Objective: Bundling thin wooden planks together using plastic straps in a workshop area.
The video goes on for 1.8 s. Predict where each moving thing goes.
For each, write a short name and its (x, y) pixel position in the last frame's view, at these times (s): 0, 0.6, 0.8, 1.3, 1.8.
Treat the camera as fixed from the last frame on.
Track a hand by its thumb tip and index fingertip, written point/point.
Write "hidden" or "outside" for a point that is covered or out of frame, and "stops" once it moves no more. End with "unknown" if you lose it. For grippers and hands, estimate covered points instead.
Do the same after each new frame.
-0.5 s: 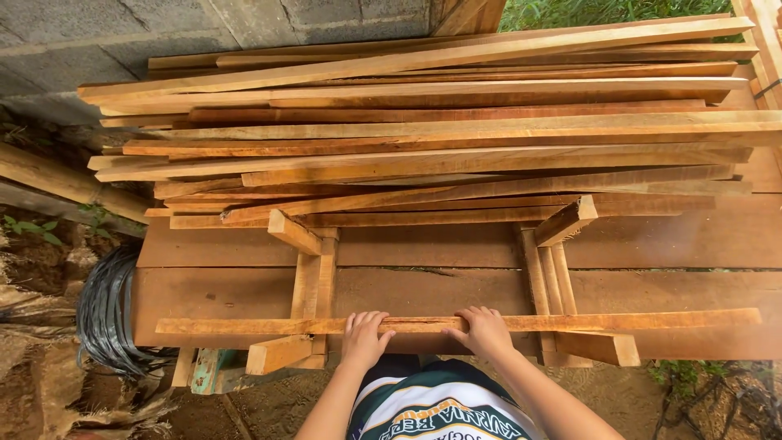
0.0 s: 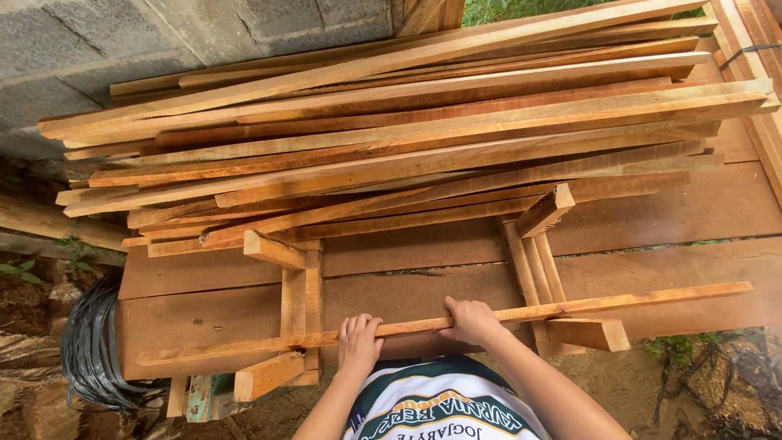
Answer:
left hand: (382, 339)/(378, 322) (394, 338)/(386, 322) (398, 333)/(388, 330) (392, 303)/(388, 303) (373, 224)/(367, 205)
right hand: (440, 334)/(453, 317) (429, 334)/(446, 317) (431, 336)/(456, 324) (450, 278)/(455, 264) (460, 203)/(461, 181)

